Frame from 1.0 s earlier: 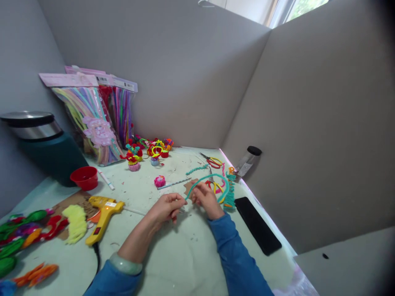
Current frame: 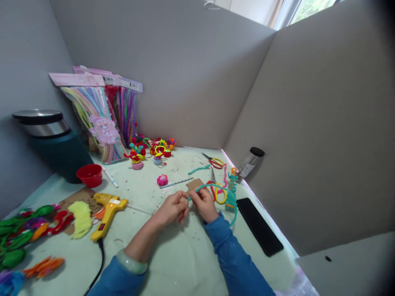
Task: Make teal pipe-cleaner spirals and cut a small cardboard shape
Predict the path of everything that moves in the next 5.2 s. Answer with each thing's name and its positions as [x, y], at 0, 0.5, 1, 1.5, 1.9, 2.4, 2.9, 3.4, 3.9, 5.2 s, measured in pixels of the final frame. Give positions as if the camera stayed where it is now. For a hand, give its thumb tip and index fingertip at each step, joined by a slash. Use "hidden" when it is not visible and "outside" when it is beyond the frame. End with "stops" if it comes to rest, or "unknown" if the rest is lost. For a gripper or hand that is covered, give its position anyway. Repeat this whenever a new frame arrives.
long teal pipe cleaner: [217, 186] [221, 185] [221, 187] [222, 186] [221, 187] [217, 195] [217, 196] [212, 181] [221, 182] [219, 186]
left hand: [189, 202]/[190, 199] [183, 207]/[184, 206] [182, 207]/[184, 209] [183, 199]/[185, 196] [189, 198]/[188, 199] [190, 196]/[185, 200] [189, 197]/[186, 201] [190, 202]/[187, 205] [192, 199]/[190, 201] [188, 194]/[187, 193]

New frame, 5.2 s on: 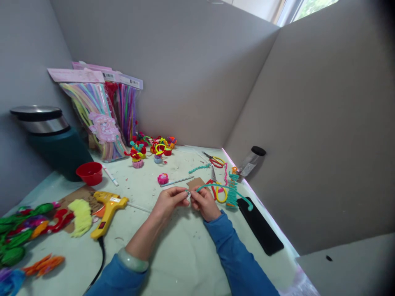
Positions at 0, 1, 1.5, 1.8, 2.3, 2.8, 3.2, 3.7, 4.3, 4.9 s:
long teal pipe cleaner: [220, 185] [205, 178] [196, 184] [187, 186] [187, 192] [184, 195] [179, 176] [181, 179] [158, 237] [158, 184]
small white ring: [188, 195] [177, 187] [183, 188] [185, 190] [186, 194] [187, 198] [187, 196] [183, 193] [179, 191] [185, 197]
left hand: [189, 193]/[188, 192] [177, 186]/[175, 185] [184, 188]/[182, 188] [185, 188]/[184, 188] [185, 191]/[185, 192] [188, 197]/[189, 196] [181, 195]/[185, 192] [181, 197]/[186, 194] [179, 192]/[183, 192] [182, 194]/[183, 193]
right hand: [192, 192]/[192, 194] [230, 178]/[226, 176] [199, 189]/[193, 186] [191, 195]/[185, 193] [190, 196]/[183, 195] [191, 201]/[183, 190] [188, 199]/[187, 189] [180, 213]/[176, 213] outside [187, 198]/[183, 190]

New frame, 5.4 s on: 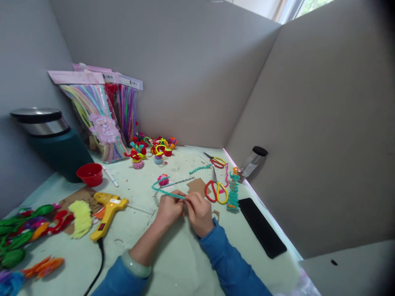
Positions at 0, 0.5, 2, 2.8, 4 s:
long teal pipe cleaner: [157, 190] [182, 169] [183, 169] [184, 169] [173, 180]
left hand: [185, 201]/[187, 200] [188, 202]/[191, 207] [193, 202]/[193, 205] [194, 198]/[192, 205] [192, 199]/[192, 199]
right hand: [189, 200]/[185, 201] [195, 192]/[196, 195] [195, 191]/[197, 193] [195, 191]/[196, 193] [194, 194]/[193, 194]

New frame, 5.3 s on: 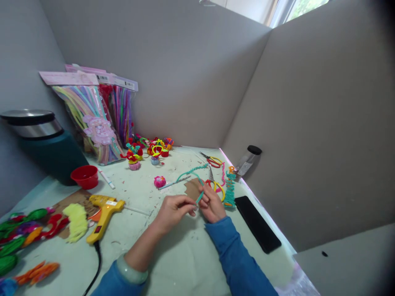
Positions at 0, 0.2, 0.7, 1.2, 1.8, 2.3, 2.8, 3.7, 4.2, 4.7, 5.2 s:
long teal pipe cleaner: [195, 174] [205, 188] [190, 189] [188, 186] [190, 181] [199, 178] [198, 180] [192, 190] [168, 224] [171, 241] [182, 198]
small white ring: [196, 207] [183, 194] [177, 187] [188, 197] [185, 195] [186, 195] [187, 197] [183, 200] [183, 192] [181, 192] [184, 197]
left hand: [194, 206]/[196, 206] [182, 192]/[181, 192] [176, 186]/[174, 185] [188, 194]/[186, 193] [185, 192]/[184, 191] [186, 193]/[185, 191] [187, 195]/[186, 193] [182, 196]/[186, 195] [180, 194]/[182, 194] [179, 192]/[180, 193] [185, 195]/[184, 195]
right hand: [203, 186]/[202, 181] [223, 181]/[223, 175] [202, 190]/[198, 183] [190, 197]/[182, 198] [190, 197]/[183, 196] [192, 198]/[185, 196] [192, 200]/[190, 193] [186, 207]/[184, 207] [159, 274]/[156, 275] unknown

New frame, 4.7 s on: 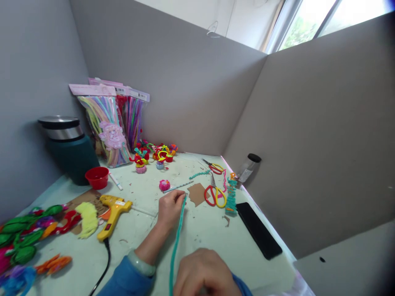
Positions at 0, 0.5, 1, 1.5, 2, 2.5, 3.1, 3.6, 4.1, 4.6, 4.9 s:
long teal pipe cleaner: [177, 241] [187, 200] [197, 177] [204, 180] [196, 178] [201, 179] stops
small white ring: [186, 195] [189, 199] [192, 203] [193, 206] [190, 205] [190, 206] [192, 207] stops
left hand: [184, 195]/[185, 195] [190, 198]/[188, 198] [193, 198]/[191, 198] [195, 202]/[194, 203] [191, 199]/[190, 198] [190, 202]/[190, 199] [191, 203]/[193, 204] [191, 203]/[193, 207] [193, 203]/[192, 207] [196, 207]/[195, 210] [195, 205]/[194, 210]

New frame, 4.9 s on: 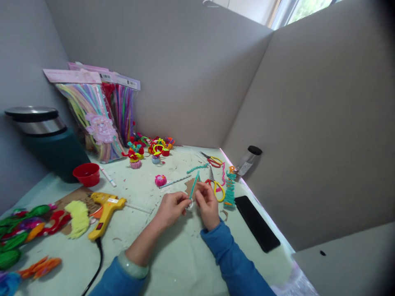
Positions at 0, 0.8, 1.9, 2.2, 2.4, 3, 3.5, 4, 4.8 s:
long teal pipe cleaner: [197, 176] [225, 222] [204, 191] [202, 184] [211, 188] [193, 197] [185, 199] [184, 197] [186, 203]
small white ring: [191, 203] [189, 197] [171, 187] [173, 187] [176, 189] [177, 188] [183, 192] [184, 194] hidden
left hand: [191, 201]/[190, 206] [190, 194]/[188, 196] [172, 185]/[171, 185] [175, 186]/[173, 186] [178, 188]/[176, 189] [179, 187]/[178, 187] [182, 190]/[182, 189] [185, 193]/[185, 192] [187, 199]/[188, 200]
right hand: [197, 192]/[197, 186] [192, 199]/[188, 204] [181, 209]/[177, 207] [192, 194]/[191, 193] [208, 185]/[204, 187] [199, 192]/[196, 190] [191, 196]/[188, 196] [190, 197]/[188, 197] [188, 203]/[184, 189]

